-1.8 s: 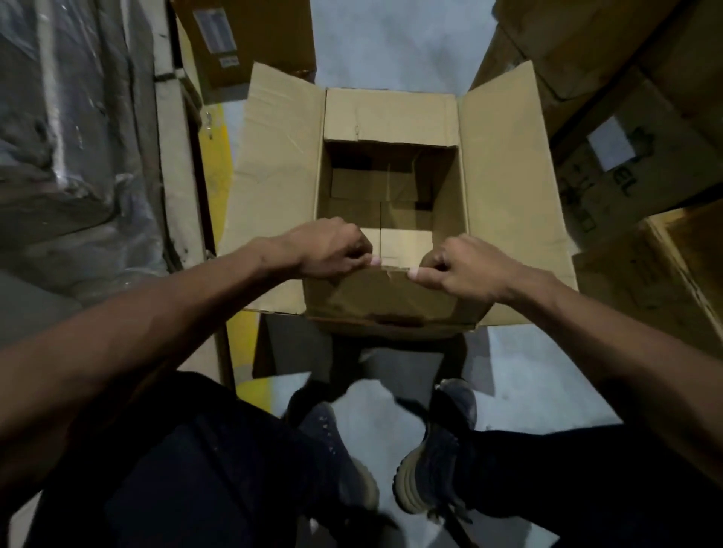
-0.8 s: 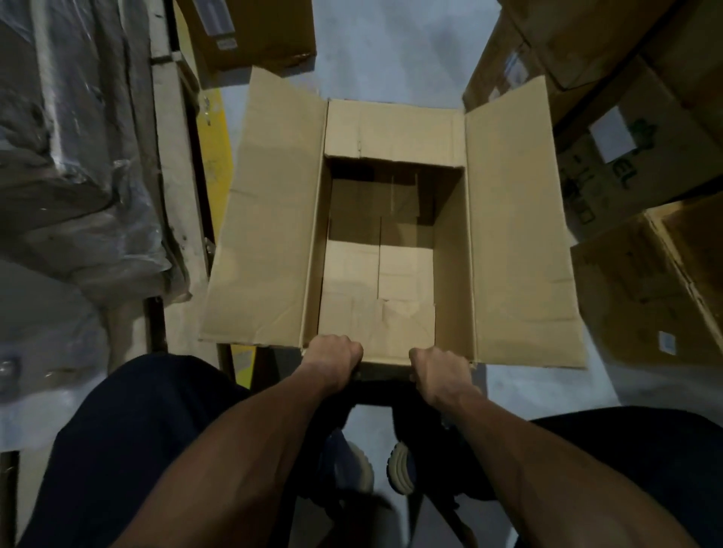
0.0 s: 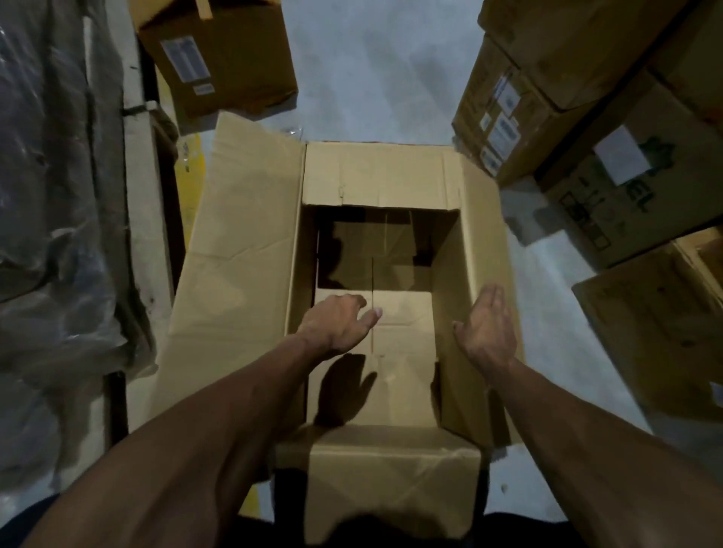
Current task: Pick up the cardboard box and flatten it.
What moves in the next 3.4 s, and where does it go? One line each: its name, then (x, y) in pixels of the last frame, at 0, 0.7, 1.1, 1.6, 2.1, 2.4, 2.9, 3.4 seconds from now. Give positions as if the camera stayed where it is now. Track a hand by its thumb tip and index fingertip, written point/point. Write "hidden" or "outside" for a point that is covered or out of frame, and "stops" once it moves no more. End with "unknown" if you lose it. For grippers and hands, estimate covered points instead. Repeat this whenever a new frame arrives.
large tan cardboard box: (373, 316) (372, 292) (374, 264) (367, 291) (369, 290) (373, 280) (367, 294) (369, 280)
left hand: (381, 303)/(363, 298) (361, 162)/(355, 166) (399, 104)/(367, 124) (375, 162)/(366, 144) (378, 176)/(368, 135) (310, 253)/(285, 206) (288, 319)/(268, 310) (278, 301)/(270, 294)
right hand: (454, 322)/(491, 285) (446, 323)/(467, 288) (443, 320)/(467, 285) (442, 324)/(467, 287) (444, 324)/(467, 290) (447, 327)/(468, 291) (445, 331)/(472, 299) (462, 324)/(474, 294)

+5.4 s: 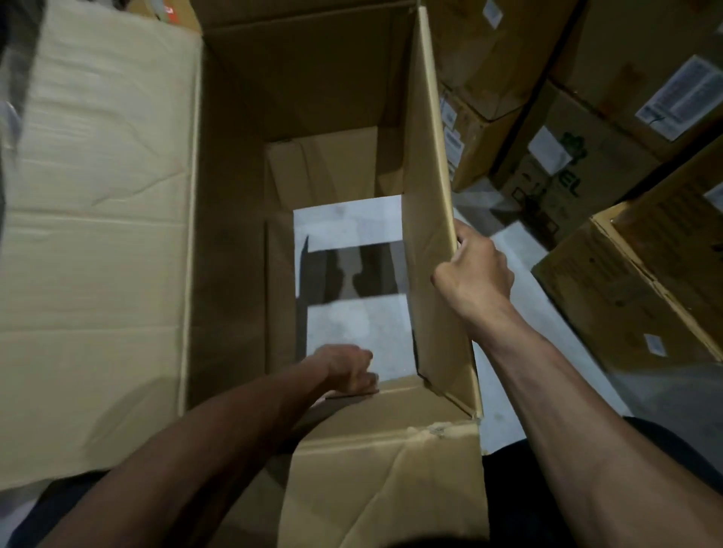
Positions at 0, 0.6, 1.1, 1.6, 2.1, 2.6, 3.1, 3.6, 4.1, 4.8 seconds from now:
large tan cardboard box: (322, 249) (337, 248) (347, 309) (375, 309) (375, 272) (393, 270) (380, 256) (297, 180) (293, 166) outside
left hand: (378, 374)/(362, 360) (249, 281)/(183, 218) (302, 348)/(292, 278) (381, 329)/(344, 254) (344, 298)/(330, 280) (365, 310)/(358, 284) (350, 311)/(343, 294) (214, 186)/(207, 167) (195, 130)/(191, 135) outside
right hand: (446, 260)/(442, 222) (456, 249)/(475, 205) (452, 241)/(473, 221) (446, 247)/(472, 228) (401, 196)/(414, 195) (419, 210)/(425, 201) (393, 214)/(430, 200) (389, 299)/(420, 316) (416, 276)/(403, 277) (472, 114)/(460, 124)

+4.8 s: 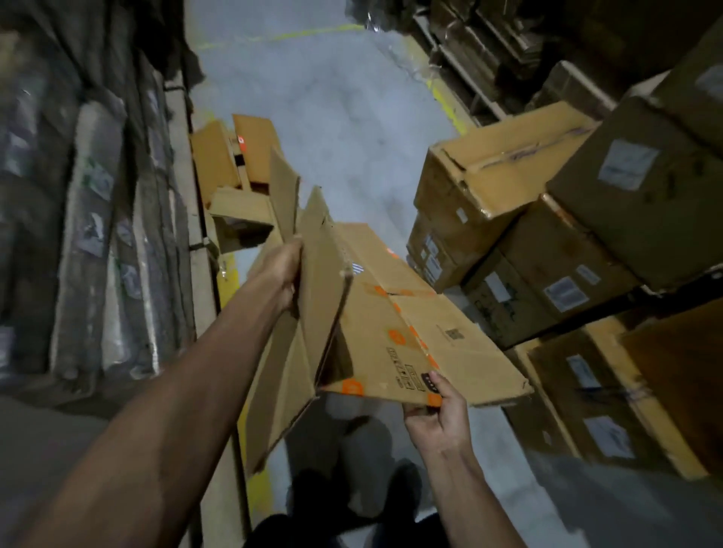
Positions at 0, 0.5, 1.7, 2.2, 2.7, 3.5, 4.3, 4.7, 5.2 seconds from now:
large tan cardboard box: (361, 311) (370, 272) (343, 103) outside outside outside outside outside hidden
left hand: (311, 242)/(327, 254) (274, 281)/(283, 297) (265, 224)/(257, 210) outside unknown
right hand: (423, 372)/(421, 360) (428, 305)/(425, 295) (460, 169)/(451, 151) (202, 11)/(203, 2) outside outside outside (110, 43)/(145, 53) (226, 86)/(246, 95)

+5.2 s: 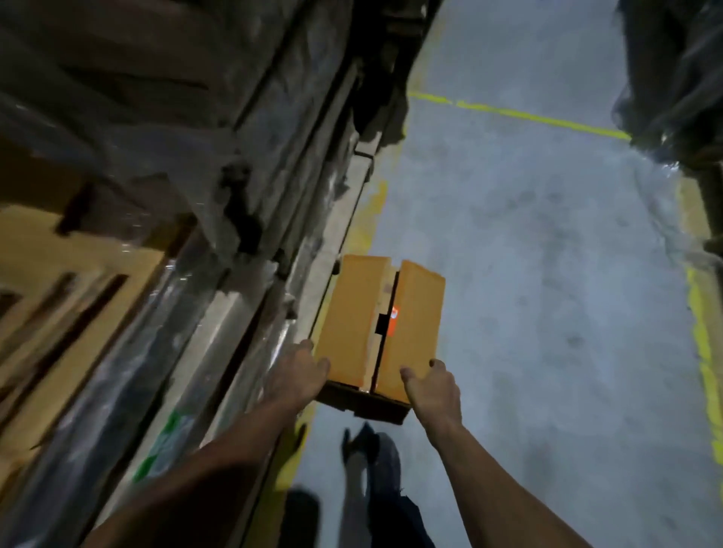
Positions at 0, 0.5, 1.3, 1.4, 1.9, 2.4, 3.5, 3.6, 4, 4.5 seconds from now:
small orange-brown cardboard box: (381, 333) (384, 322) (390, 341) (390, 354) (381, 484) outside outside outside outside outside
left hand: (325, 356)/(310, 337) (346, 332)/(318, 330) (355, 339)/(327, 347) (355, 351)/(326, 358) (342, 471)/(309, 464) outside outside outside outside outside
right hand: (406, 364)/(429, 366) (407, 342)/(436, 349) (422, 358)/(444, 369) (423, 369)/(447, 380) (426, 505)/(456, 516) outside outside outside outside outside

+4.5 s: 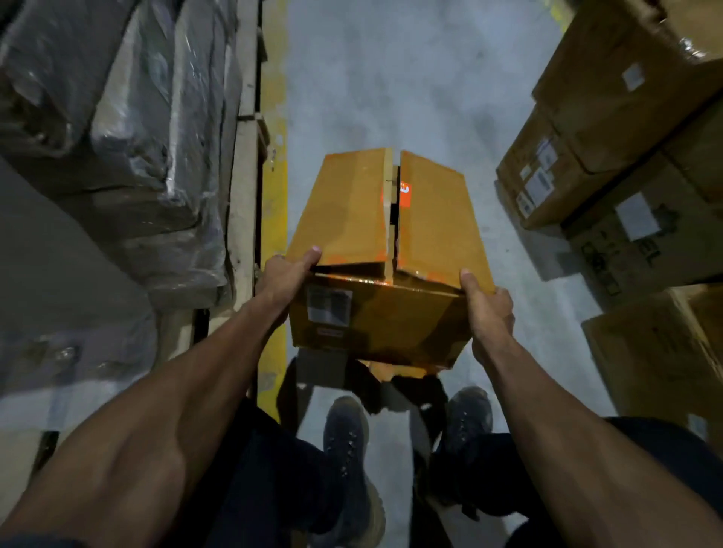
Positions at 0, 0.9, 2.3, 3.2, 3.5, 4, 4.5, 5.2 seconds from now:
small orange-brown cardboard box: (390, 254) (404, 243) (397, 313) (393, 273) (383, 254) (387, 249) (376, 249) (378, 249)
left hand: (321, 242)/(300, 266) (333, 351)/(306, 249) (339, 194)/(296, 169) (338, 262)/(297, 267) (349, 312)/(307, 276) (400, 295)/(391, 278) (317, 270)/(307, 260) (317, 274)/(283, 252)
right hand: (470, 268)/(485, 287) (483, 238)/(522, 220) (498, 198)/(550, 176) (450, 255)/(494, 250) (419, 319)/(440, 286) (402, 312)/(416, 278) (401, 313)/(415, 277) (411, 314)/(424, 279)

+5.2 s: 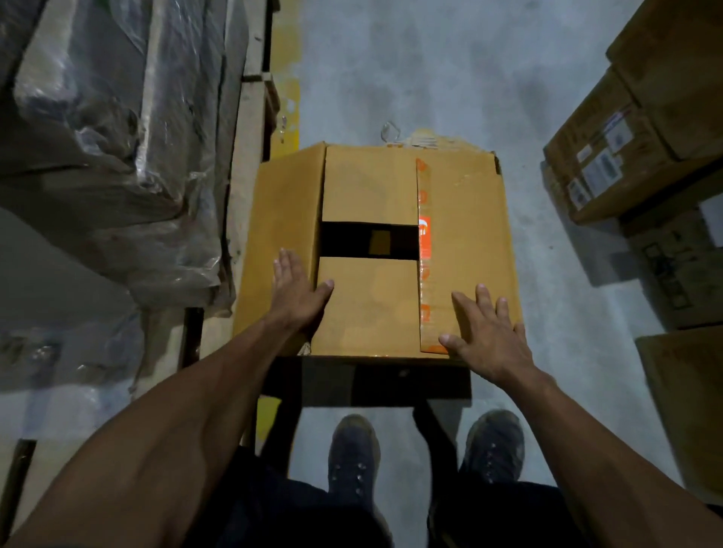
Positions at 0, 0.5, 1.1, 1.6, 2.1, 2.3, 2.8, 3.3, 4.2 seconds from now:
small orange-brown cardboard box: (404, 251) (397, 253) (410, 254) (412, 256) (418, 260) (426, 266) (435, 265) (437, 312) (424, 319)
left hand: (328, 278)/(288, 249) (314, 277)/(293, 265) (321, 277)/(290, 266) (321, 279)/(292, 268) (328, 271)/(315, 259) (334, 269)/(314, 258) (410, 265)/(391, 263) (398, 400)/(392, 388) (377, 433)/(371, 409)
right hand: (441, 334)/(458, 289) (388, 332)/(389, 310) (490, 315)/(505, 312) (501, 298)/(531, 278) (516, 299)/(520, 313) (526, 311)/(536, 321) (441, 282)/(453, 278) (464, 438)/(462, 430) (440, 445)/(438, 421)

